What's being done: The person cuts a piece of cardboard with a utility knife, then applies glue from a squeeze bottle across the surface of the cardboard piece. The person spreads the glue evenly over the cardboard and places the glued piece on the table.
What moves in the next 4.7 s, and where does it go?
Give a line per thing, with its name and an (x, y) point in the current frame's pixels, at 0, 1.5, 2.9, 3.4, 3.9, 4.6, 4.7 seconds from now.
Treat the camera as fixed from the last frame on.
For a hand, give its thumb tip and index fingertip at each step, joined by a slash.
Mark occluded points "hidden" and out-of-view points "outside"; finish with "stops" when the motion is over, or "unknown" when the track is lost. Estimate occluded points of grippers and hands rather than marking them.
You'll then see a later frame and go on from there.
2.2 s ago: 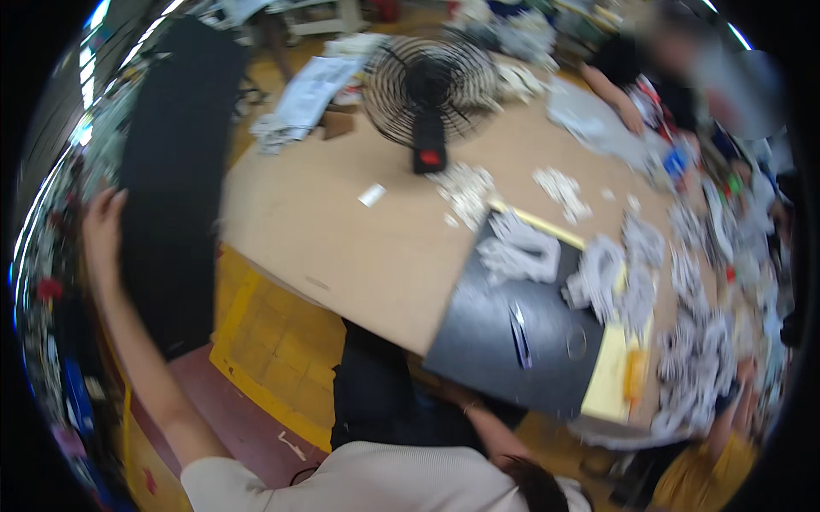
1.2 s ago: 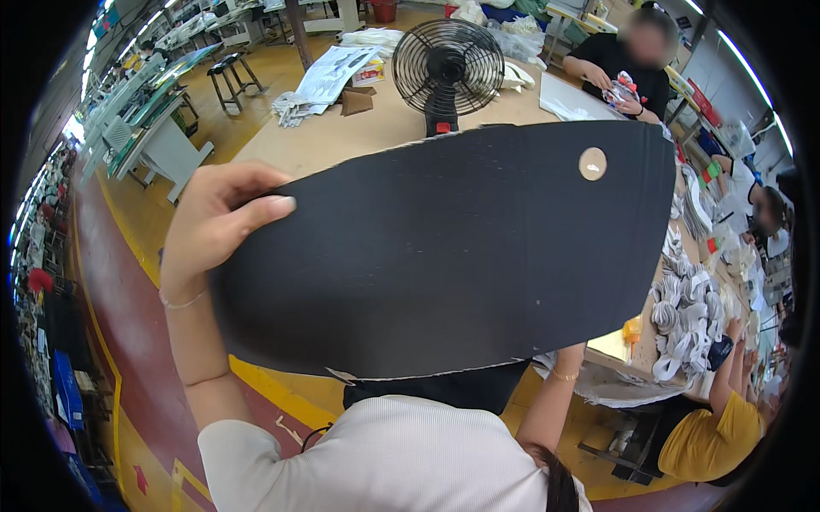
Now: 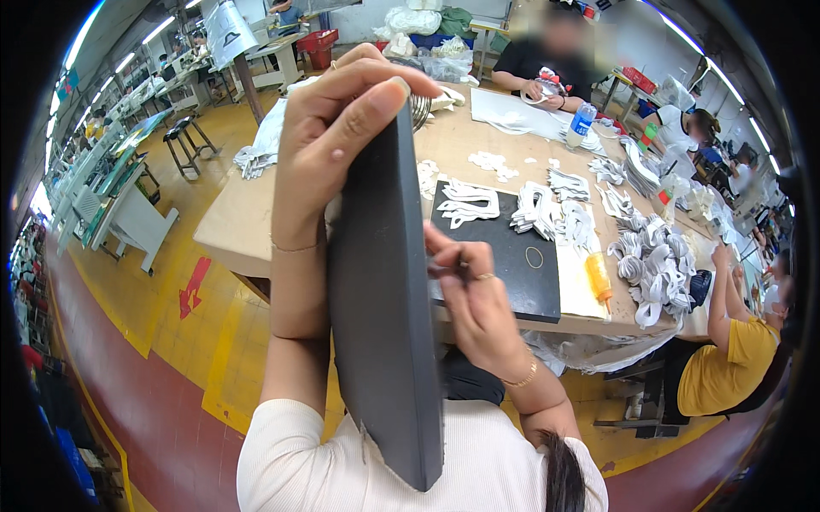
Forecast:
black and brown cardboard sheet with a round hole: (384, 288) (429, 301) (455, 304) (462, 299) (443, 278) (434, 290) (435, 289)
purple thread snips: (438, 266) (522, 295) (521, 342) (523, 333) (518, 354) hidden hidden
left hand: (400, 93)/(422, 85) (509, 245)/(511, 230) (503, 304)/(501, 261) (498, 309)/(508, 256) (503, 309)/(511, 259) (342, 217)/(339, 216) (325, 228)/(325, 231)
right hand: (444, 276)/(439, 262) (511, 274)/(520, 277) (508, 328)/(496, 340) (501, 331)/(490, 346) (503, 343)/(496, 358) (489, 359)/(488, 319) (488, 360)/(487, 320)

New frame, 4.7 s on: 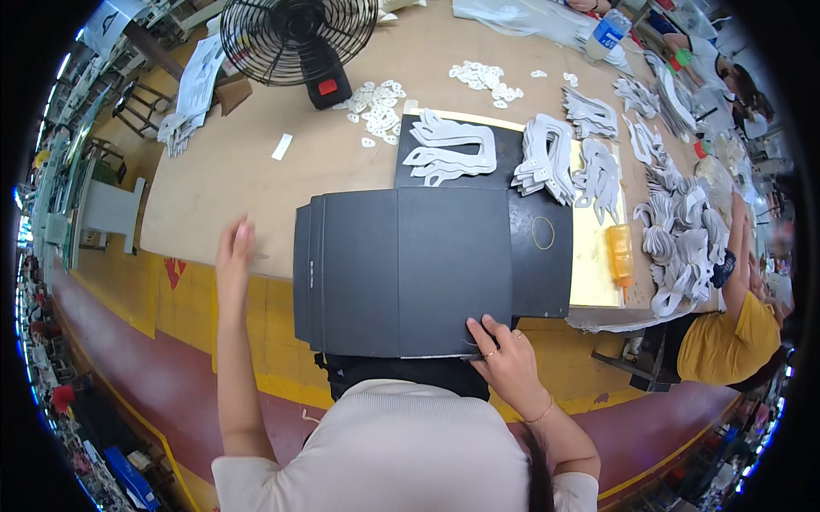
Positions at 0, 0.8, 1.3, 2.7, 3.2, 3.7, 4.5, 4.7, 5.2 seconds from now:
black and brown cardboard sheet with a round hole: (404, 273) (372, 255) (459, 264) (421, 287) (416, 293) (412, 295) (409, 301) (412, 300) (408, 274)
purple thread snips: hidden hidden hidden (530, 272) (490, 230) (465, 219) (456, 240) (460, 267) (464, 254)
left hand: (249, 224)/(255, 216) (262, 279)/(272, 264) (268, 284)/(259, 260) (419, 214)/(406, 205) (423, 219)/(409, 208) (427, 216)/(410, 207) (426, 205)/(409, 200) (427, 206)/(408, 199) (424, 182)/(399, 171)
right hand: (474, 357)/(471, 319) (445, 351)/(462, 315) (487, 335)/(485, 322) (537, 301)/(543, 264) (477, 221)/(484, 222) (447, 204)/(453, 214) (440, 229)/(451, 235) (445, 254)/(456, 261) (446, 248)/(459, 256)

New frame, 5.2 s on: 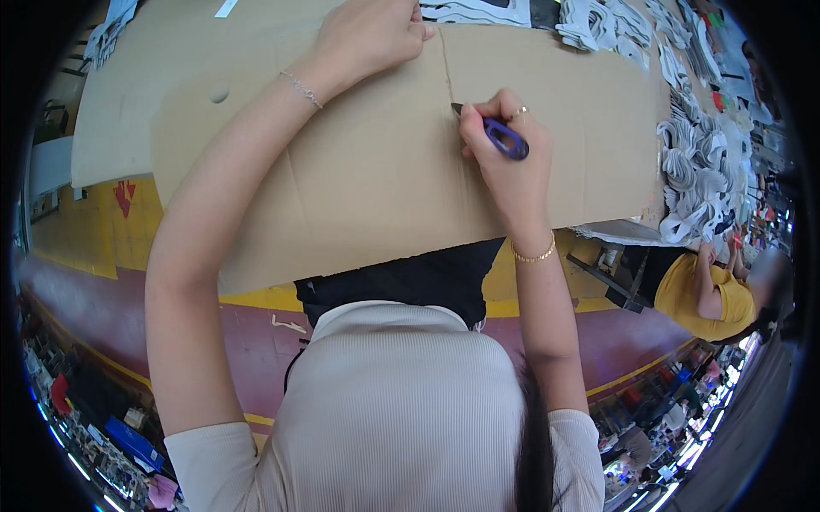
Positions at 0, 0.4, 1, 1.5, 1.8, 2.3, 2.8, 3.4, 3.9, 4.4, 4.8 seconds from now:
black and brown cardboard sheet with a round hole: (404, 154) (403, 154) (407, 151) (413, 155) (415, 150) (473, 128) (372, 240) (429, 302) (427, 322) hidden hidden
purple thread snips: (495, 132) (495, 204) (503, 179) (499, 256) (500, 293) (706, 226) (543, 89) (554, 76) stops
left hand: (439, 37)/(402, 23) (443, 38)/(397, 25) (441, 35)/(399, 22) (446, 36)/(400, 23) (444, 34)/(400, 20) (416, 69)/(368, 63) (348, 224)/(306, 208) (429, 283)/(413, 278) (415, 369)/(406, 368) unknown
right hand: (467, 121)/(484, 134) (472, 182)/(491, 193) (476, 158)/(485, 175) (477, 231)/(491, 244) (472, 273)/(487, 285) (697, 231)/(727, 212) (542, 95)/(553, 82) (473, 306)/(505, 273) (497, 374)/(520, 365) unknown

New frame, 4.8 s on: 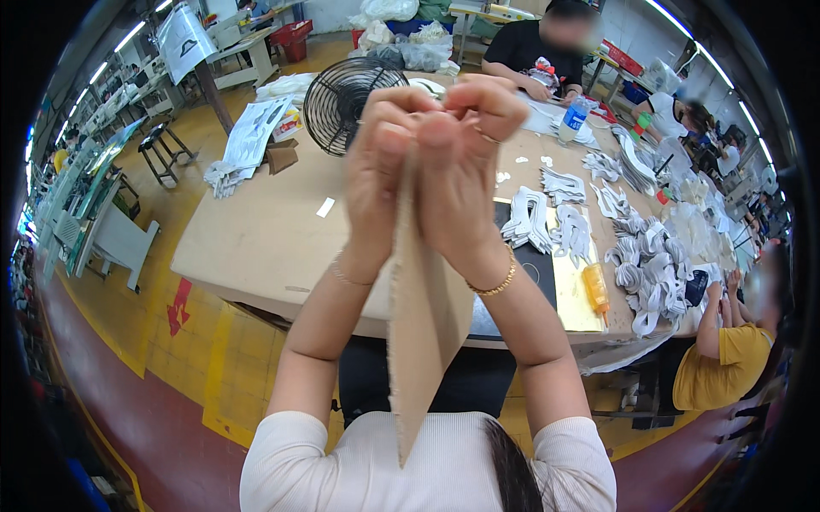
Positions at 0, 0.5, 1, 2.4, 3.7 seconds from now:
black and brown cardboard sheet with a round hole: (423, 314) (338, 273) (386, 323) (340, 307) (298, 329)
left hand: (378, 125)/(427, 132) (319, 133)/(286, 146) (330, 285)/(330, 276) (331, 227)/(340, 169) (428, 380)/(420, 373)
right hand: (394, 123)/(456, 92) (395, 260)/(425, 250) (472, 292)/(472, 277) (346, 239)/(341, 191) (460, 385)/(483, 377)

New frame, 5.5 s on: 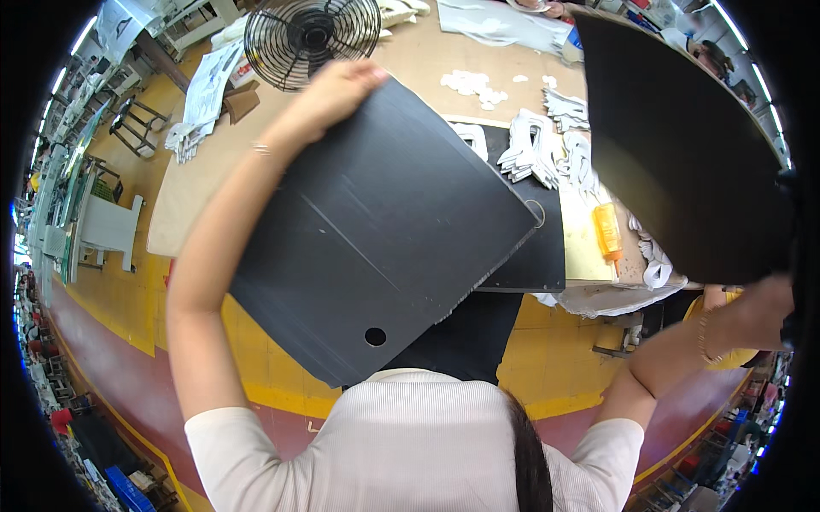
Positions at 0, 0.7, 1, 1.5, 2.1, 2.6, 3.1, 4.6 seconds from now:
black and brown cardboard sheet with a round hole: (378, 230) (306, 328) (286, 303) (404, 269) (370, 251) (363, 122) (241, 97) (448, 252)
smaller black and brown cardboard piece: (685, 160) (416, 249) (399, 233) (341, 266) (309, 247) (385, 218) (429, 253) hidden
purple thread snips: (488, 187) (488, 187) (488, 187) (484, 193) (433, 95) (423, 92) stops
amber glue squeeze bottle: (607, 233) (607, 233) (607, 233) (607, 233) (607, 233) (607, 233) (607, 233) (646, 224)
left hand: (385, 73)/(383, 83) (395, 122)/(403, 129) (373, 111)/(388, 117) (331, 137)/(339, 150) (279, 123)/(271, 145) (365, 83)/(343, 103) (67, 87)/(80, 78) (346, 245)/(330, 241)
right hand: (793, 250)/(793, 216) (402, 391)/(395, 377) (373, 371)/(360, 360) (479, 207)/(497, 205) (437, 100)/(449, 100) (424, 248)/(470, 175) (489, 260)/(485, 248) (646, 218)/(655, 210)

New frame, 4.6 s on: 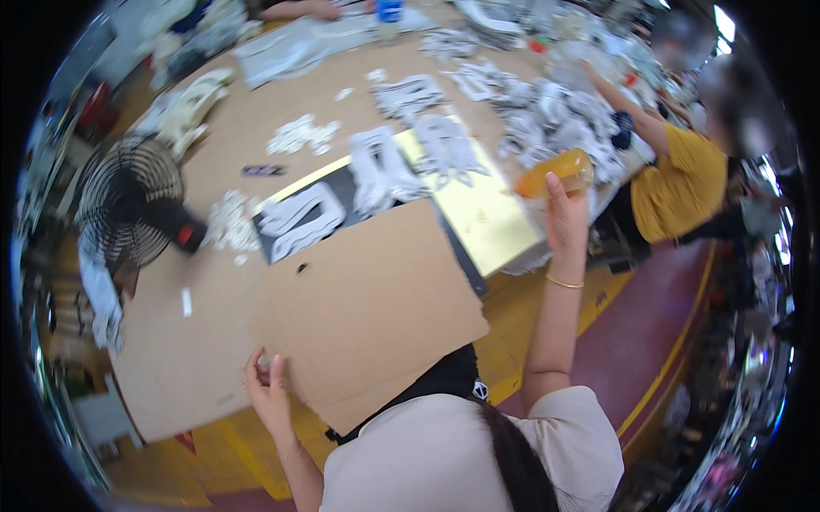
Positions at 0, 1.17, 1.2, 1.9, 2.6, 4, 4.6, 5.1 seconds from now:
black and brown cardboard sheet with a round hole: (372, 307) (375, 330) (375, 332) (368, 326) (383, 331) (380, 338) (384, 330) (384, 327)
amber glue squeeze bottle: (555, 175) (454, 200) (455, 201) (492, 208) (503, 207) (269, 291) (496, 225) (463, 216)
left hand: (280, 357)/(268, 357) (299, 369)/(286, 353) (299, 369)/(285, 352) (293, 339)/(265, 318) (316, 358)/(286, 342) (320, 352)/(293, 332) (315, 353)/(285, 335) (312, 352)/(284, 334)
right hand: (551, 175)/(558, 156) (441, 208)/(453, 191) (440, 209)/(452, 191) (479, 209)/(492, 188) (504, 201)/(509, 185) (266, 324)/(263, 294) (470, 234)/(488, 216) (445, 217)/(461, 204)

